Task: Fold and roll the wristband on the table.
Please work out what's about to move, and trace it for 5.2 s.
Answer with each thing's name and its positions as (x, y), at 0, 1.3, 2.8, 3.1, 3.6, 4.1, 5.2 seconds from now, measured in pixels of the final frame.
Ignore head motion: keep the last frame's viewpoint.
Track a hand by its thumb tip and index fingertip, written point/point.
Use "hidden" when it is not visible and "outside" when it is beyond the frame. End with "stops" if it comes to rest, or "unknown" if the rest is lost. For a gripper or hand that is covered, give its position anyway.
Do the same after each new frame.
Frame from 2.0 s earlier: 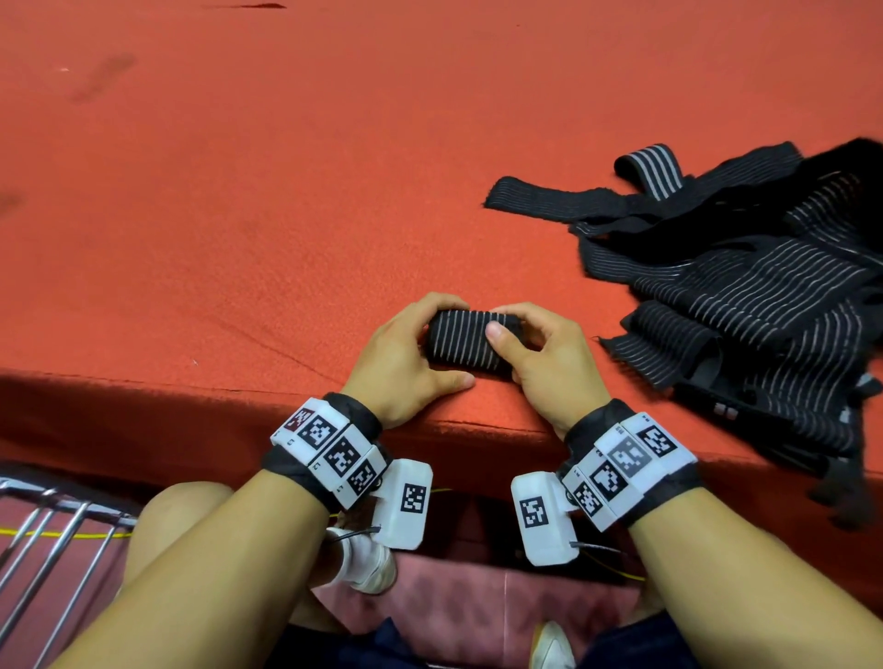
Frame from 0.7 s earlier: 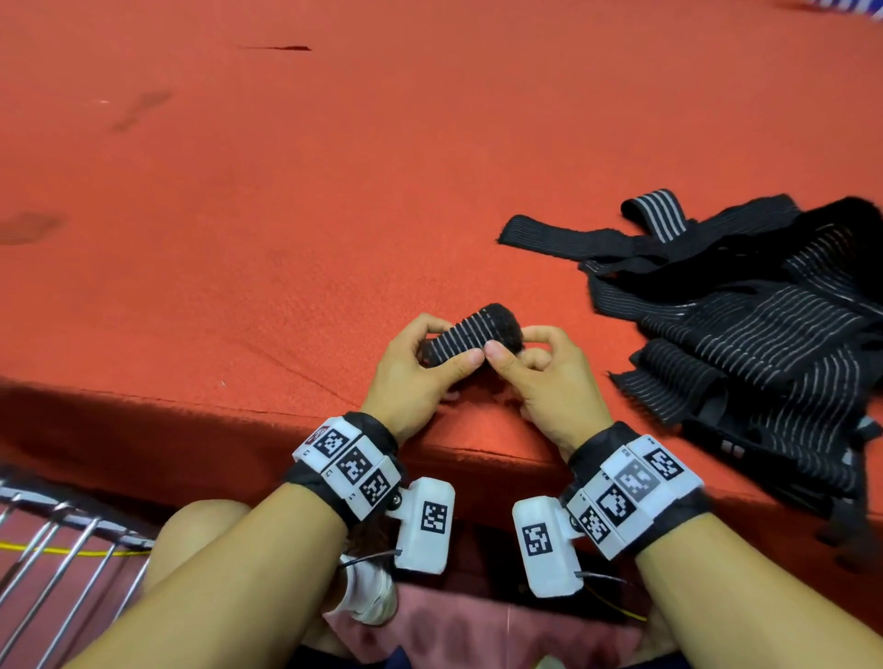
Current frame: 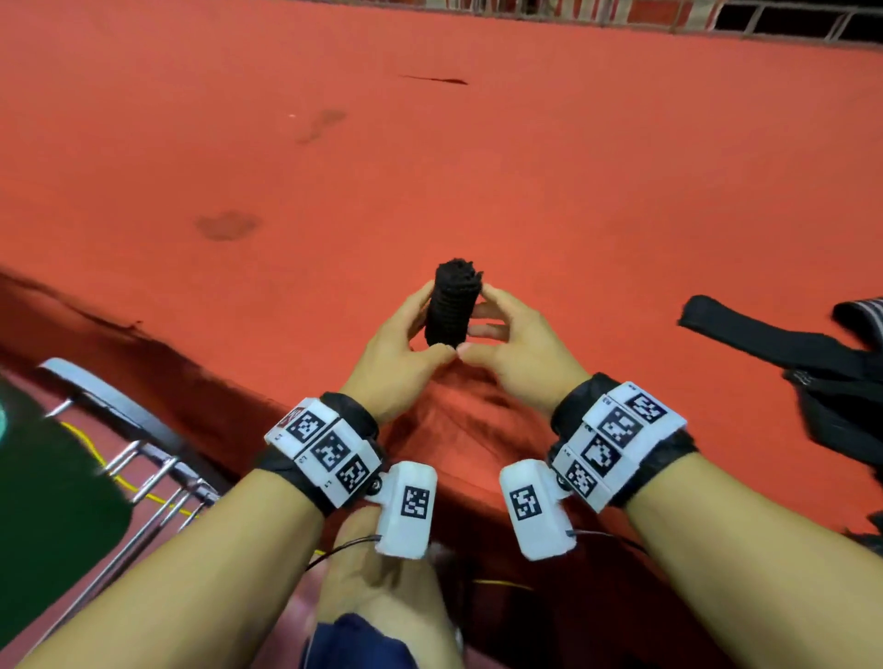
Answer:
rolled black striped wristband: (453, 303) (393, 262) stops
black pinstriped wristband: hidden hidden outside outside outside outside (844, 498)
pile of black striped wristbands: (835, 379) (835, 379) (835, 379) (835, 379) outside outside outside
left hand: (455, 353)/(448, 277) (383, 292)/(363, 246) outside outside outside outside (815, 452)/(856, 454)
right hand: (457, 350)/(459, 283) (404, 312)/(410, 258) outside outside outside outside outside

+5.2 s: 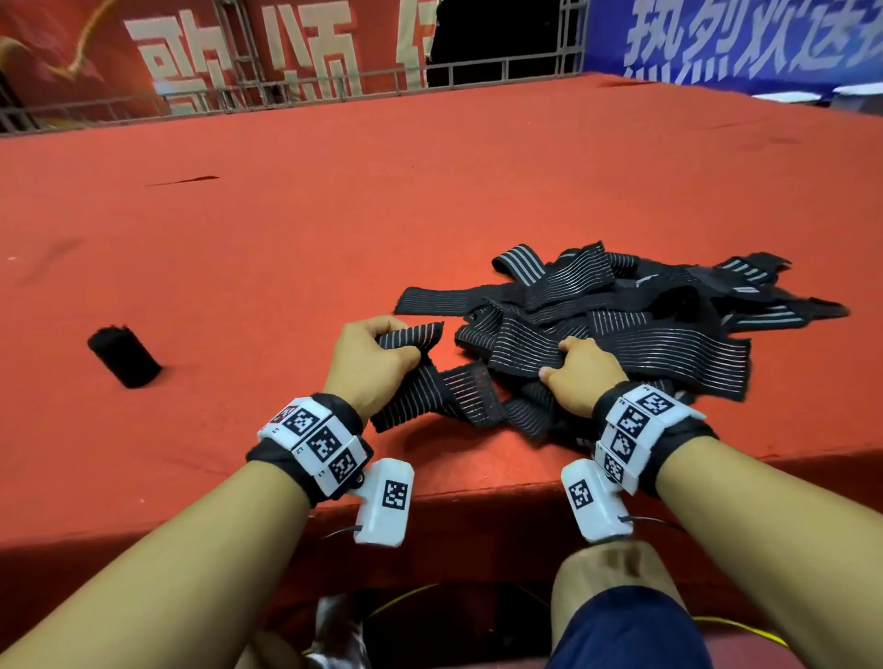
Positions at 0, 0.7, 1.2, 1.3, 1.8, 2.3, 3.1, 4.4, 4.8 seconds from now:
black pinstriped wristband: (428, 381) (361, 357) (383, 338) (386, 336) (373, 381) (387, 419) (380, 425) (356, 395) (345, 405)
left hand: (407, 361)/(414, 351) (358, 348)/(353, 339) (335, 330)/(357, 385) (345, 343)/(365, 407) (344, 363)/(335, 338) (342, 333)/(342, 325) (330, 312)/(348, 335) (355, 380)/(359, 377) (340, 377)/(350, 387)
right hand: (542, 369)/(561, 353) (412, 396)/(419, 343) (390, 334)/(390, 322) (400, 344)/(395, 326) (397, 427)/(383, 365) (382, 355)/(374, 329) (389, 346)/(364, 329) (366, 271)/(361, 283) (367, 292)/(361, 302)

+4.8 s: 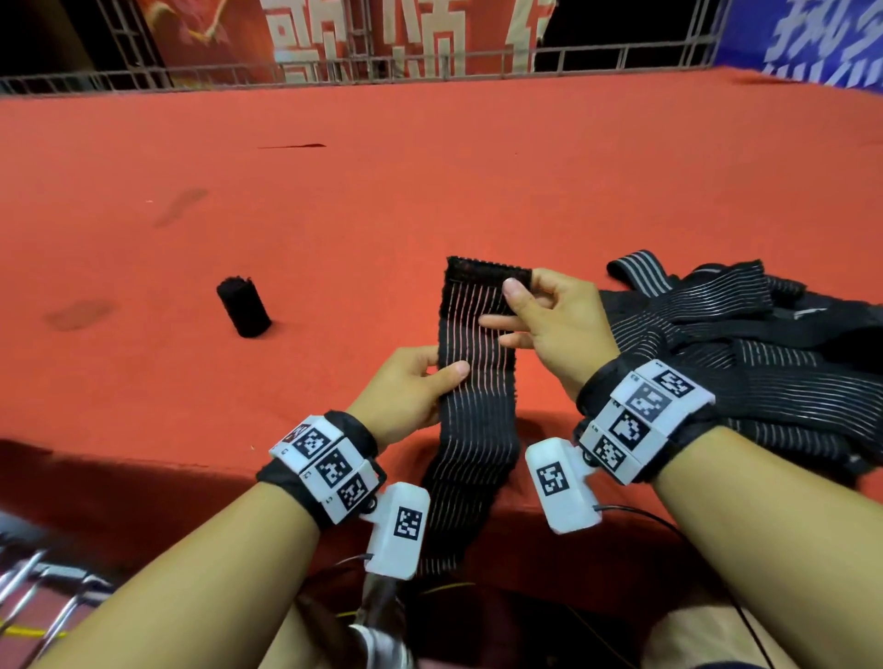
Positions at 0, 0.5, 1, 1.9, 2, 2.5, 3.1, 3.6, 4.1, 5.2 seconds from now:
black pinstriped wristband: (477, 400) (454, 389) (454, 406) (496, 403) stops
black pinstriped wristband: hidden hidden hidden hidden hidden hidden hidden (714, 369) (677, 327) (635, 294)
pile of black striped wristbands: (752, 352) (752, 352) (752, 352) (752, 352) (752, 352) (741, 371) (744, 350) (749, 345) (793, 363) (822, 367)
left hand: (462, 368)/(472, 379) (441, 355)/(442, 353) (461, 358)/(452, 328) (638, 373)/(634, 335) (650, 389)/(656, 330) (651, 342)/(677, 332) (616, 336)/(622, 331) (655, 358)/(654, 348) (666, 325)/(669, 298) (616, 315)/(620, 218)
right hand: (508, 283)/(498, 292) (483, 299)/(492, 314) (471, 341)/(481, 317) (642, 349)/(639, 341) (679, 370)/(681, 360) (685, 407)/(698, 386) (724, 297)/(765, 315) (720, 345)/(756, 303) (676, 362)/(699, 313) (669, 345)/(671, 329)

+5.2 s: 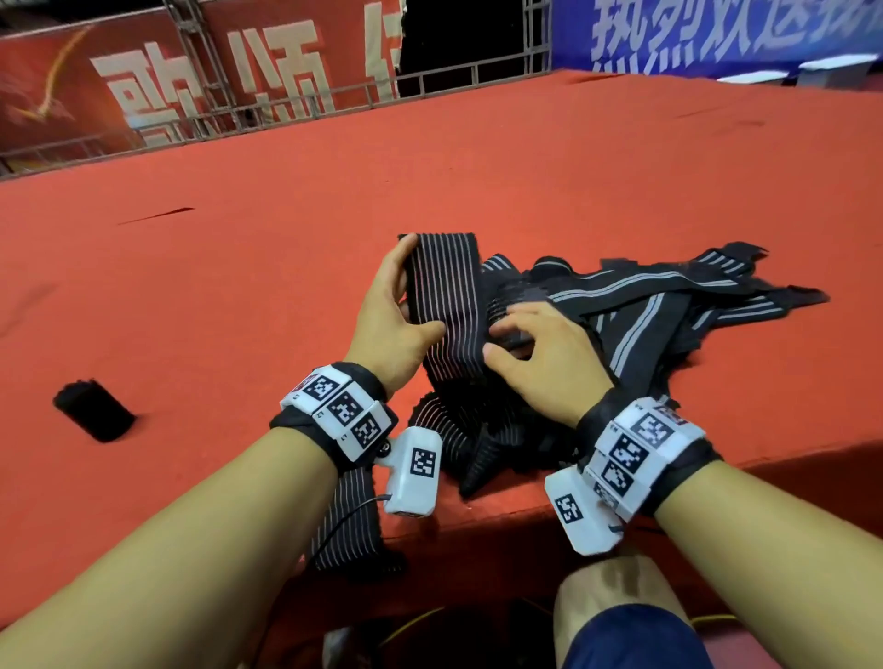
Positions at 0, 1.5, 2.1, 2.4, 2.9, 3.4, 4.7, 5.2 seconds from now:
black pinstriped wristband: (448, 310) (349, 318) (308, 309) (347, 320) (364, 388) (304, 423) (357, 370) (348, 366)
left hand: (438, 333)/(417, 246) (335, 330)/(337, 323) (304, 319)/(299, 310) (364, 348)/(338, 308) (320, 322)/(323, 297) (247, 326)/(226, 285) (303, 399)/(286, 326) (214, 318)/(206, 284)
right hand: (484, 349)/(489, 332) (452, 383)/(444, 379) (560, 303)/(560, 300) (537, 261)/(558, 248) (359, 371)/(358, 364) (350, 498)/(332, 464) (423, 327)/(405, 316) (435, 384)/(433, 390)

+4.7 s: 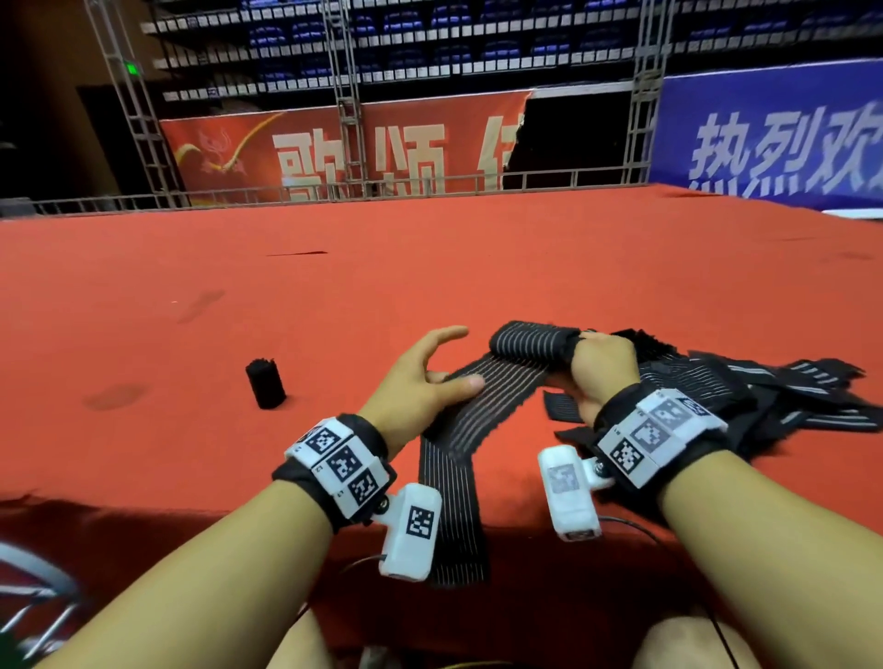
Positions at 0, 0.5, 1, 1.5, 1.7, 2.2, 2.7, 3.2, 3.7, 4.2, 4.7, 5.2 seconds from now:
black pinstriped wristband: (508, 375) (506, 369) (457, 406) (451, 446) (452, 470) (453, 471) (451, 482) (448, 475) (453, 479) (450, 453) (452, 443) (449, 441)
left hand: (480, 382)/(473, 334) (448, 318)/(457, 296) (445, 313)/(458, 327) (434, 391)/(437, 395) (432, 412)/(431, 420) (426, 406)/(425, 395) (428, 414)/(415, 406) (429, 465)/(414, 494) (438, 484)/(422, 492) (440, 472)/(438, 473) (444, 454)/(438, 476) (448, 463)/(429, 449)
right hand: (553, 358)/(543, 347) (552, 404)/(552, 406) (511, 349)/(501, 375) (474, 390)/(482, 404) (463, 417)/(473, 430) (451, 397)/(461, 404) (452, 415)/(470, 416) (464, 478)/(483, 496) (470, 511)/(472, 479) (467, 488)/(475, 462) (467, 467)/(474, 464) (467, 506)/(465, 475)

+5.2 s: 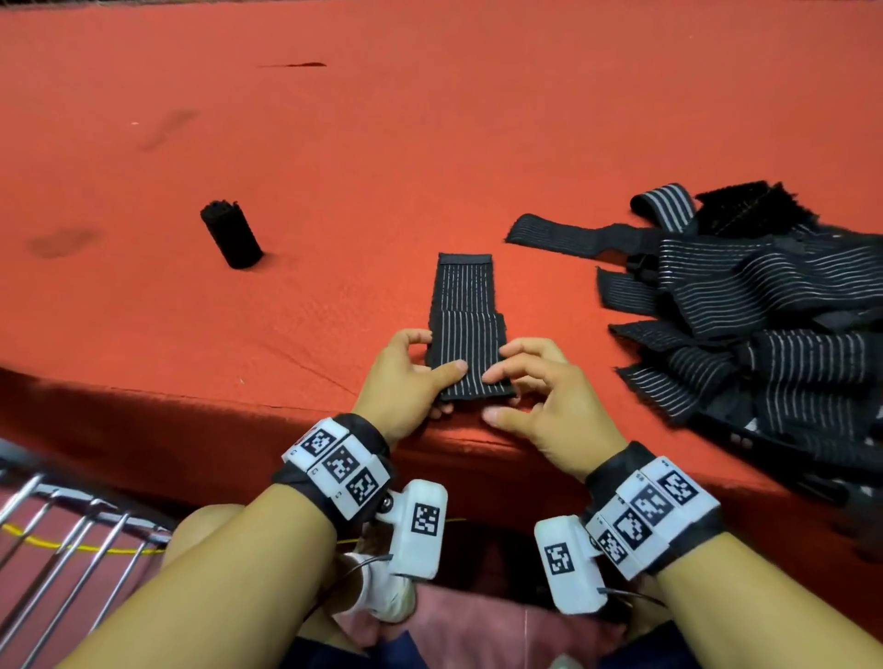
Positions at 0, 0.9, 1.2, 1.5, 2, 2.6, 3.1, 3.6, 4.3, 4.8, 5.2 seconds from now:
black pinstriped wristband: (466, 334) (474, 345) (473, 348) (473, 350) (474, 353) (473, 359) stops
left hand: (462, 362)/(438, 339) (467, 371)/(468, 370) (472, 387)/(466, 371) (472, 398)/(466, 389) (477, 409)/(468, 386) (475, 401)/(468, 371) (475, 396)/(469, 383) (487, 414)/(473, 394) (477, 412)/(473, 374) (467, 393)/(467, 381) (474, 417)/(474, 379)
right hand: (483, 419)/(484, 384) (501, 385)/(498, 374) (493, 392)/(489, 386) (497, 393)/(493, 393) (496, 389)/(495, 400) (492, 400)/(492, 392) (490, 408)/(491, 385) (487, 396)/(484, 397) (488, 390)/(480, 380) (490, 414)/(478, 361) (492, 381)/(486, 380)

